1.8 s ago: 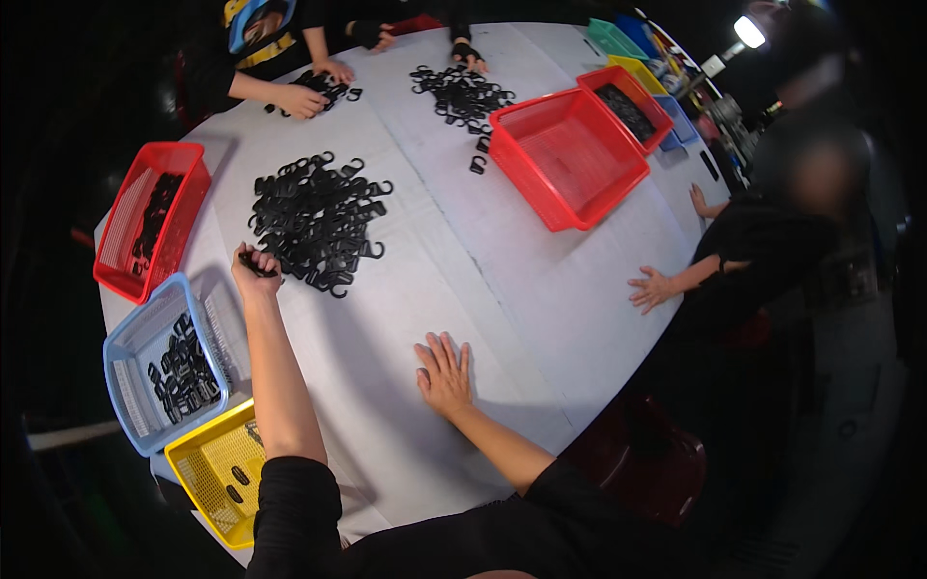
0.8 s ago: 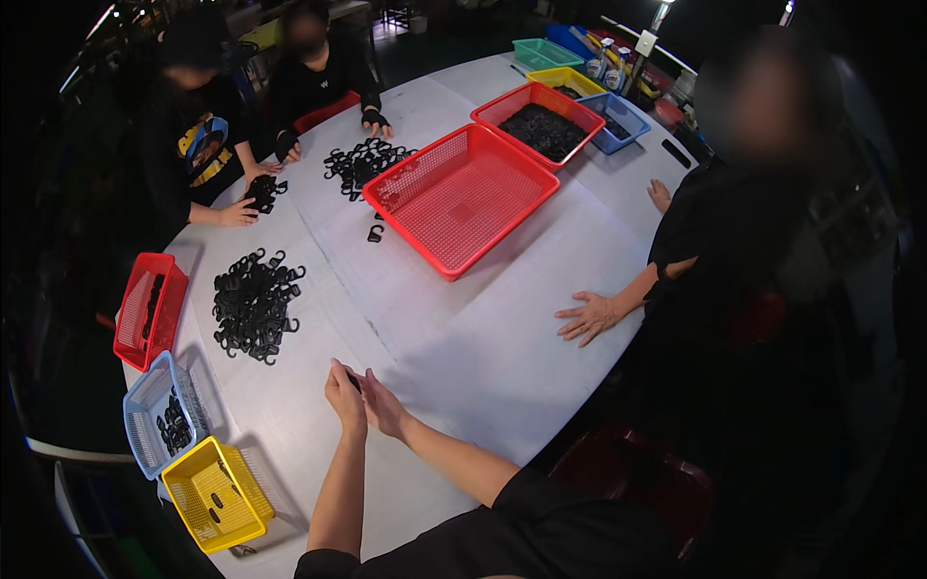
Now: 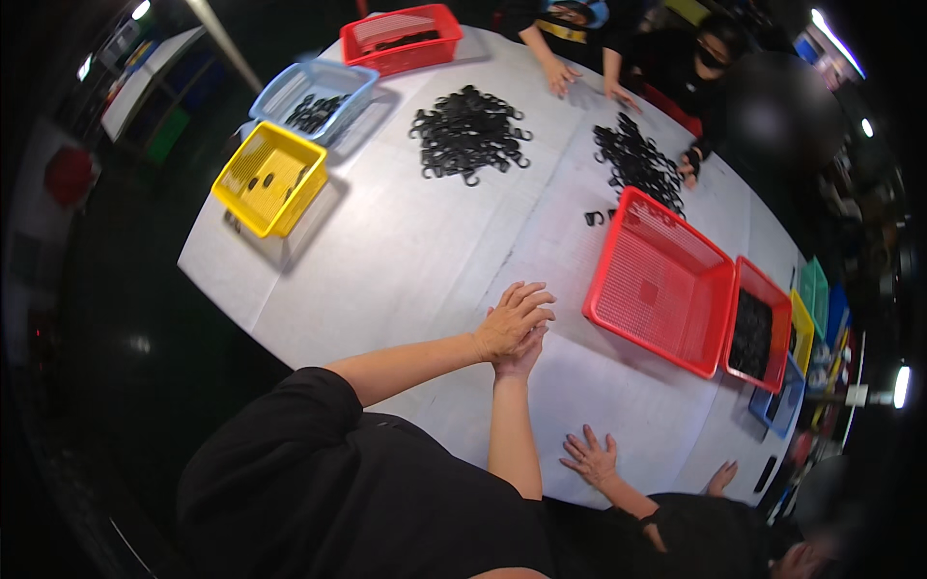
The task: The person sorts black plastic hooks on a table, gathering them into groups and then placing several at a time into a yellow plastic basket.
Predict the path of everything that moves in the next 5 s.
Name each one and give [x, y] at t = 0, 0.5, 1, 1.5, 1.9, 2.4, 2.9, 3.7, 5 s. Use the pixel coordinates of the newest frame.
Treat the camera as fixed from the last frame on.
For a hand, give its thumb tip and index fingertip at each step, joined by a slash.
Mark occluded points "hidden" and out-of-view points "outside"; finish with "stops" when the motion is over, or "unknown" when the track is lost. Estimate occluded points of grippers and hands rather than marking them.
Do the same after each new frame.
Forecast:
bunch of black plastic buckles: [423, 294] [413, 316] [257, 212] [269, 173] stops
black oval slider buckle: [268, 181] [268, 181] [268, 181] [268, 181] [241, 213] stops
bunch of long black plastic loops: [297, 181] [297, 181] [297, 181] [297, 181] [297, 181] [297, 181] [297, 181] [297, 181] [294, 208]
left hand: [536, 330]/[545, 317] [421, 296]/[436, 297] [254, 199]/[271, 201] [280, 175]/[283, 169] [279, 184]/[280, 173] [260, 181]/[266, 170] [258, 214]/[260, 209] [269, 180]/[277, 183] [298, 198]/[297, 195]
right hand: [545, 321]/[529, 300] [404, 309]/[405, 301] [294, 241]/[291, 234] [267, 216]/[269, 202] [258, 220]/[257, 211] [281, 186]/[292, 178] [274, 177]/[284, 166] [282, 173]/[288, 177] [307, 194]/[314, 193]

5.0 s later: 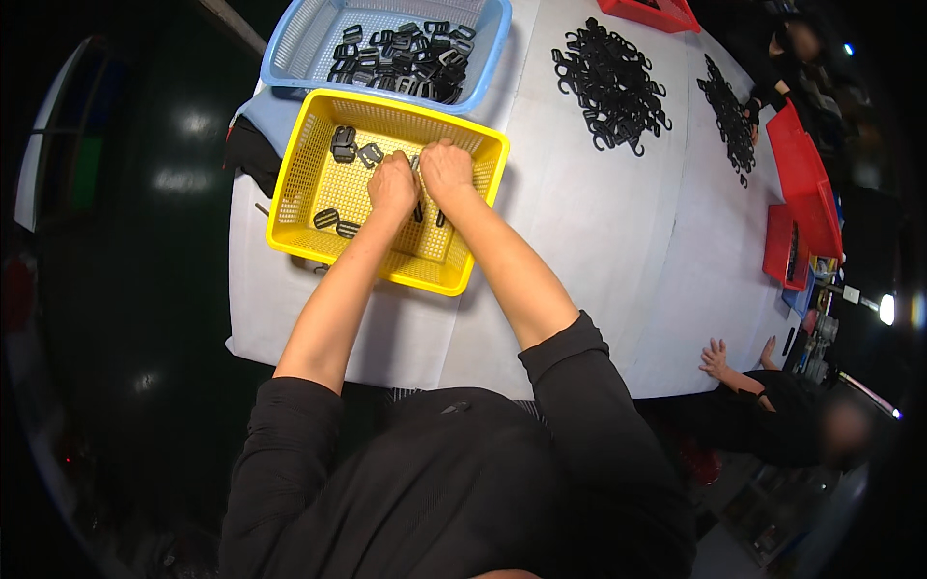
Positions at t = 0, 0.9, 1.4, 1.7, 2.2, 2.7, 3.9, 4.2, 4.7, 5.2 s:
black oval slider buckle: [348, 229] [348, 229] [348, 228] [348, 225] [336, 208] hidden hidden hidden hidden hidden
bunch of long black plastic loops: [424, 193] [453, 219] [450, 205] [450, 205] [450, 205] [450, 205] hidden hidden hidden hidden
left hand: [408, 171]/[401, 165] [446, 214]/[443, 204] [258, 290]/[250, 275] [295, 330]/[272, 321] [302, 327]/[280, 317] [300, 323]/[282, 314] [432, 335]/[418, 320] [624, 372]/[638, 361] [710, 472]/[718, 462] [642, 305]/[649, 291]
right hand: [429, 164]/[436, 159] [450, 185]/[452, 184] [362, 228]/[369, 212] [361, 220]/[362, 208] [364, 213]/[365, 199] [352, 204]/[353, 190] [605, 361]/[606, 352] [620, 347]/[620, 342] [619, 373]/[617, 365] [622, 310]/[622, 301]

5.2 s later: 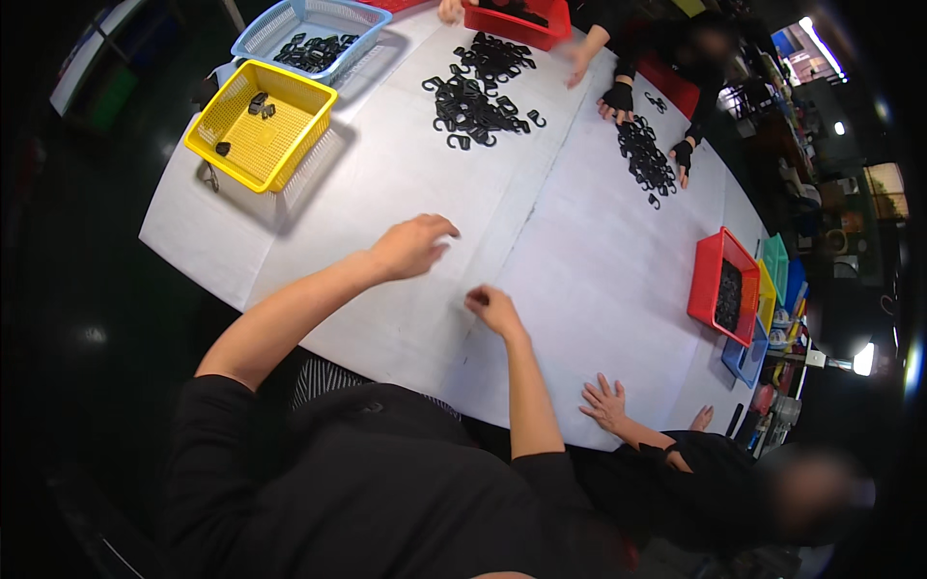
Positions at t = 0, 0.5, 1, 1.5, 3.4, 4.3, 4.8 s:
handful of black plastic hooks: hidden hidden [475, 117] [482, 125] [495, 109] hidden hidden
left hand: [445, 254]/[456, 241] [385, 187]/[382, 164] [385, 187]/[381, 164] [452, 123]/[439, 98] [491, 101]/[489, 96] [449, 125]/[440, 113] [454, 140]/[455, 121]
right hand: [467, 304]/[471, 297] [446, 187]/[479, 158] [438, 148]/[482, 117] [467, 136]/[505, 117] [505, 106]/[498, 104] [499, 154]/[506, 135] [466, 156]/[482, 138]

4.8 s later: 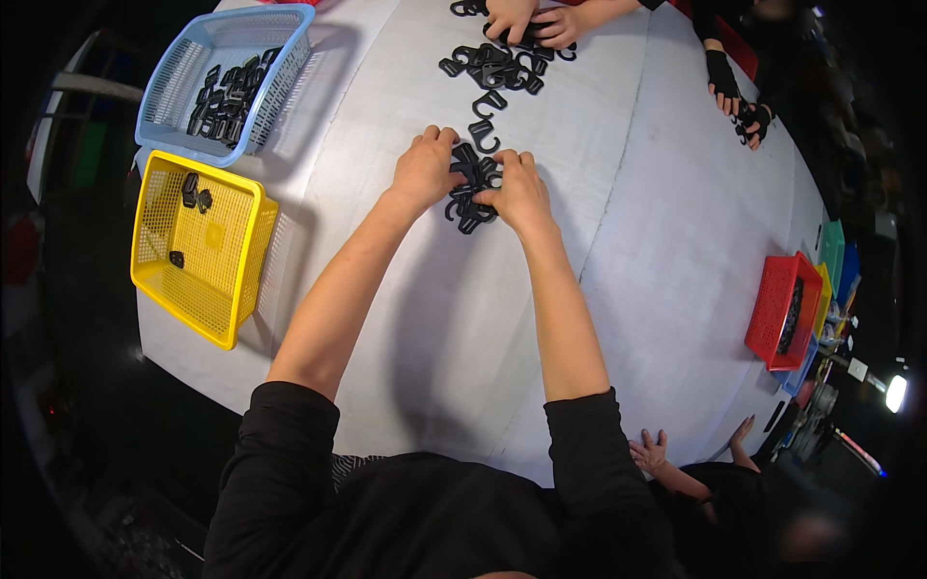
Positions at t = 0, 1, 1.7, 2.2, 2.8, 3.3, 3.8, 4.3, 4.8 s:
handful of black plastic hooks: [474, 185] [465, 220] [473, 216] [481, 220] [532, 166] outside hidden hidden hidden
left hand: [457, 174]/[454, 144] [448, 228]/[442, 220] [457, 222]/[451, 205] [472, 223]/[471, 214] [521, 199]/[513, 157] [369, 203]/[356, 173] [377, 201]/[362, 172] [401, 183]/[387, 152] [439, 192]/[440, 174]
right hand: [478, 199]/[499, 164] [487, 205]/[500, 196] [490, 207]/[501, 202] [492, 205]/[497, 202] [540, 141]/[524, 142] outside [521, 132]/[536, 100] [476, 273]/[484, 248] [478, 272]/[486, 253]

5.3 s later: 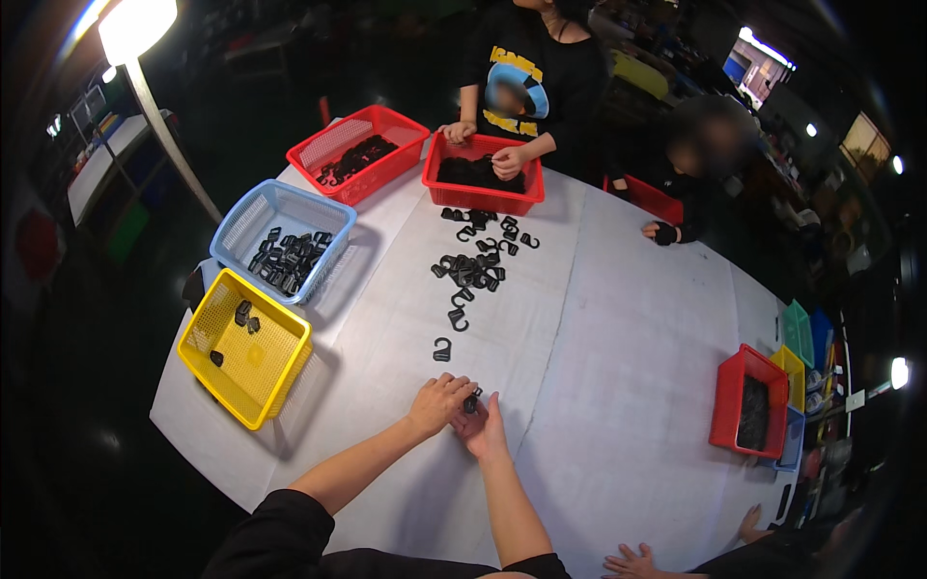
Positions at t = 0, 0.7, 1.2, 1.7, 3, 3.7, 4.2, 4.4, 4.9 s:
black plastic hook: [472, 401] [483, 244] hidden hidden hidden hidden hidden hidden hidden
black plastic hook: [469, 395] [482, 247] hidden hidden hidden hidden hidden hidden hidden
black plastic hook: hidden hidden hidden hidden [466, 288] [517, 181] hidden hidden hidden
small bunch of black plastic hooks: hidden hidden hidden hidden [507, 233] [507, 233] [493, 246] [493, 255] [490, 267]
left hand: [459, 399]/[471, 386] [373, 408]/[365, 385] [375, 408]/[367, 385] [375, 408]/[367, 384] [367, 410]/[361, 386] [363, 413]/[358, 388] unknown
right hand: [490, 396]/[469, 395] [487, 236]/[485, 238] [508, 211]/[514, 208] [448, 314]/[478, 288] [461, 286]/[463, 283] [512, 171]/[523, 174] [485, 235]/[507, 215] [482, 253]/[496, 235] [485, 265]/[495, 265]

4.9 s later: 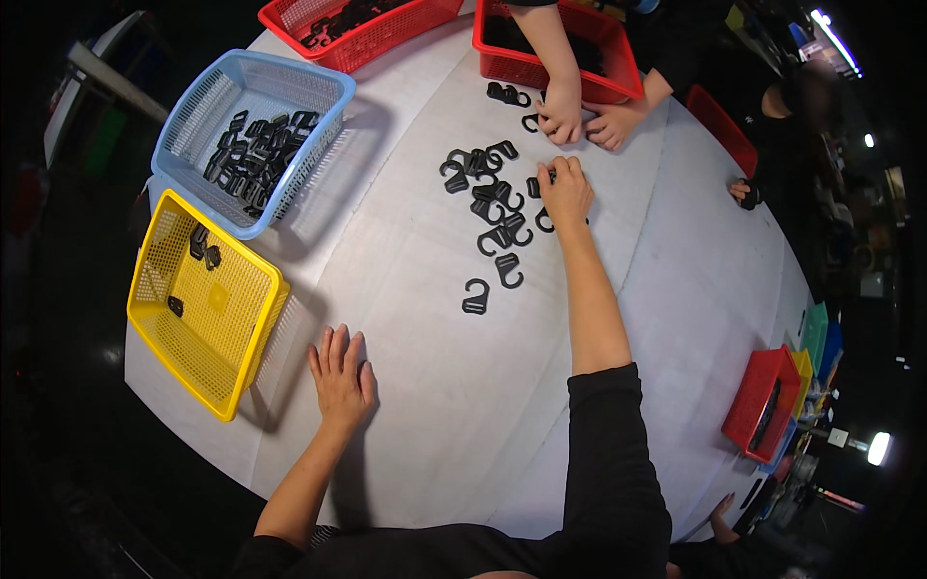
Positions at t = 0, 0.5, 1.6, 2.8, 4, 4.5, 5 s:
small bunch of black plastic hooks: [550, 175] [629, 83] hidden hidden hidden hidden hidden
handful of black plastic hooks: [491, 198] [491, 198] [491, 198] [472, 215] [469, 239] [474, 309] [475, 333]
small bunch of black plastic hooks: hidden [541, 204] [513, 194] [512, 218] [519, 243] [530, 256] [529, 260]
left hand: [364, 368]/[357, 336] [365, 372]/[358, 339] [387, 314]/[391, 286] [462, 212]/[454, 187] [458, 241]/[456, 223] [454, 278]/[468, 270] [451, 291]/[475, 292]
right hand: [541, 168]/[555, 171] [640, 55]/[635, 65] [471, 223]/[501, 190] [522, 243]/[533, 209] [535, 256]/[535, 239] [545, 267]/[544, 245] [528, 281]/[545, 251]

